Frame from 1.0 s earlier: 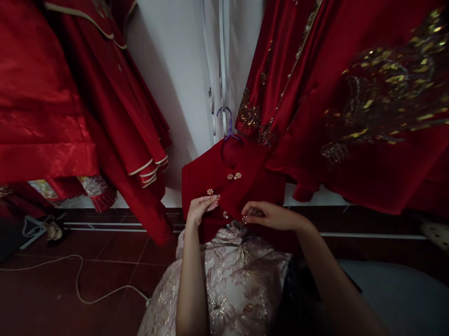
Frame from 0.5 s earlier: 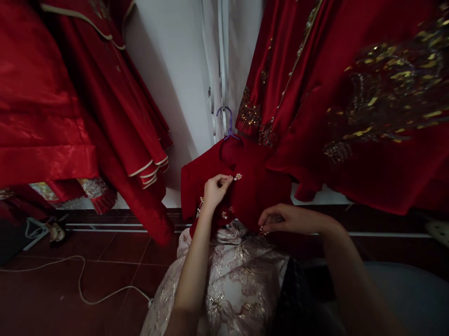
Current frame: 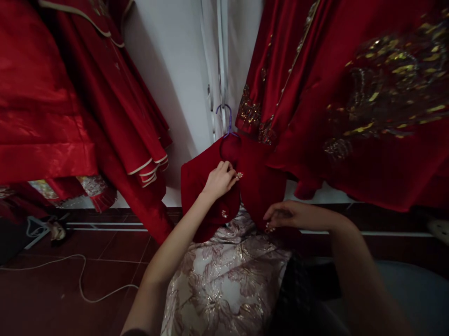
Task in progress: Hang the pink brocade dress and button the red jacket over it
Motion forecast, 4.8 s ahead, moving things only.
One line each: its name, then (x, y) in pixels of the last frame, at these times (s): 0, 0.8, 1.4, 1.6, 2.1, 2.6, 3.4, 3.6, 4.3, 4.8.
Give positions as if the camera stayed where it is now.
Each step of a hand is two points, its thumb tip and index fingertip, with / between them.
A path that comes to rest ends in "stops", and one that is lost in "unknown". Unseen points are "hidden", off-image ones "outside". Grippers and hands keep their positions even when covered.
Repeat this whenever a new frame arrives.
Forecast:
red jacket with jeweled buttons: (235, 189) (233, 191) (230, 172) (231, 163) (228, 159) (221, 163) (195, 214) stops
pink brocade dress: (226, 275) (226, 275) (226, 275) (226, 275) (226, 275) (226, 275) (224, 256) (225, 256) (229, 260) (222, 264)
left hand: (239, 179)/(235, 177) (240, 174)/(239, 174) (205, 170)/(200, 151) (193, 167)/(184, 155) (186, 171)/(190, 161) (191, 168)/(188, 167) (201, 161)/(203, 159) (198, 161)/(198, 166) (230, 177)/(230, 177) (239, 197)/(237, 195)
right hand: (271, 224)/(264, 221) (243, 173)/(242, 162) (233, 165)/(250, 152) (249, 159)/(262, 151) (266, 145)/(281, 149) (279, 146)/(279, 151) (281, 149)/(279, 149) (290, 148)/(288, 148) (280, 175)/(278, 175) (309, 168)/(308, 166)

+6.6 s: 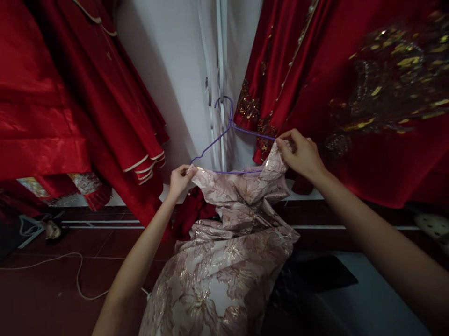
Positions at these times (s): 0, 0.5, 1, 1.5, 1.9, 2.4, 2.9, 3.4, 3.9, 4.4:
red jacket with jeweled buttons: (191, 211) (191, 211) (191, 211) (184, 202) (199, 186) (212, 183) (209, 181) (214, 179) (216, 179) (232, 179)
pink brocade dress: (226, 254) (227, 253) (227, 253) (228, 253) (228, 254) (221, 277) stops
left hand: (198, 171)/(198, 172) (186, 175)/(187, 175) (198, 162)/(197, 158) (183, 165)/(183, 168) (221, 128)/(217, 135) (215, 139)/(209, 147) (210, 139)/(206, 149) (211, 139)/(211, 149) stops
right hand: (279, 143)/(279, 142) (281, 141)/(281, 141) (281, 142)/(281, 142) (278, 143)/(279, 143) (275, 148)/(281, 149) (244, 145)/(250, 152) (240, 157)/(244, 153) (282, 128)/(280, 122) (291, 150)/(300, 139) (231, 168)/(231, 160)

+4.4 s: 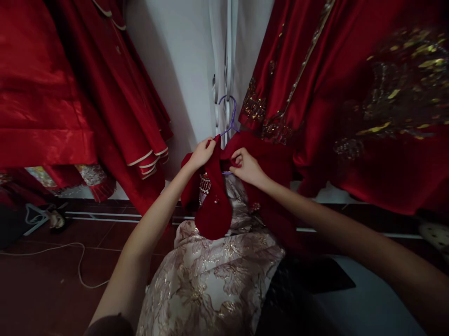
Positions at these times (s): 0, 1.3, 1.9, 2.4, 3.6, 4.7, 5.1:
red jacket with jeweled buttons: (235, 177) (235, 183) (235, 183) (235, 183) (236, 185) (232, 185) (232, 186)
left hand: (215, 140)/(215, 149) (230, 181)/(230, 177) (237, 182)/(237, 179) (238, 181)/(237, 180) (233, 212)/(235, 189) (211, 193)/(208, 186) (213, 192)/(207, 187)
right hand: (234, 166)/(235, 158) (241, 180)/(241, 174) (243, 179)/(240, 170) (243, 179)/(240, 168) (247, 192)/(241, 188) (237, 196)/(240, 192) (233, 193)/(233, 190)

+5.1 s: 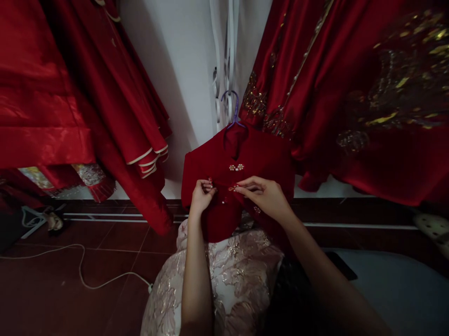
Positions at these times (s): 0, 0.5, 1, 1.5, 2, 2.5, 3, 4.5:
left hand: (215, 189)/(209, 184) (218, 190)/(216, 184) (215, 188)/(216, 184) (216, 198)/(215, 191) (225, 206)/(225, 196) (234, 206)/(238, 201) (235, 202)/(236, 200) (238, 205)/(234, 203)
right hand: (238, 190)/(238, 186) (220, 184)/(220, 182) (221, 185)/(219, 183) (239, 189)/(232, 186) (235, 214)/(240, 211) (246, 192)/(250, 190) (239, 197)/(239, 193) (240, 203)/(239, 200)

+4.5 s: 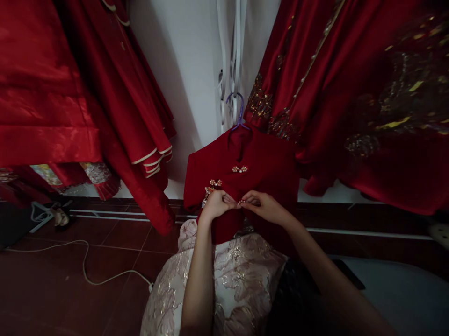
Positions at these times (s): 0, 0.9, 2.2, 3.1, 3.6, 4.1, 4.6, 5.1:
red jacket with jeweled buttons: (241, 184) (240, 185) (243, 184) (249, 185) (241, 162) (238, 152) (197, 211) (200, 204)
pink brocade dress: (226, 280) (226, 280) (226, 280) (226, 280) (226, 280) (226, 280) (232, 250) (231, 249)
left hand: (241, 208)/(236, 205) (213, 184)/(216, 185) (222, 173)/(230, 179) (242, 168)/(241, 168) (210, 160)/(211, 151) (193, 152)/(192, 154) (201, 201)/(199, 192) (207, 155)/(208, 158)

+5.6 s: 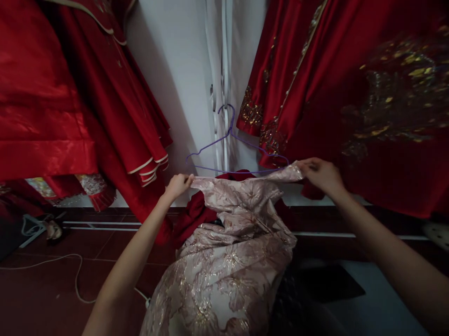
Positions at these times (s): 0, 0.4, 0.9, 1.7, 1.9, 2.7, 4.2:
pink brocade dress: (224, 257) (230, 261) (226, 261) (228, 261) (231, 255) (233, 246) (225, 248)
left hand: (196, 179)/(192, 185) (245, 184)/(241, 183) (243, 193)/(240, 189) (229, 182)/(228, 181) (195, 178)/(196, 182) (185, 178)/(188, 184) (193, 202)/(190, 204)
right hand: (298, 167)/(297, 166) (300, 166)/(296, 163) (321, 165)/(320, 159) (278, 152)/(278, 151) (280, 146)/(282, 147) (278, 143)/(280, 147) (278, 147)/(283, 152)

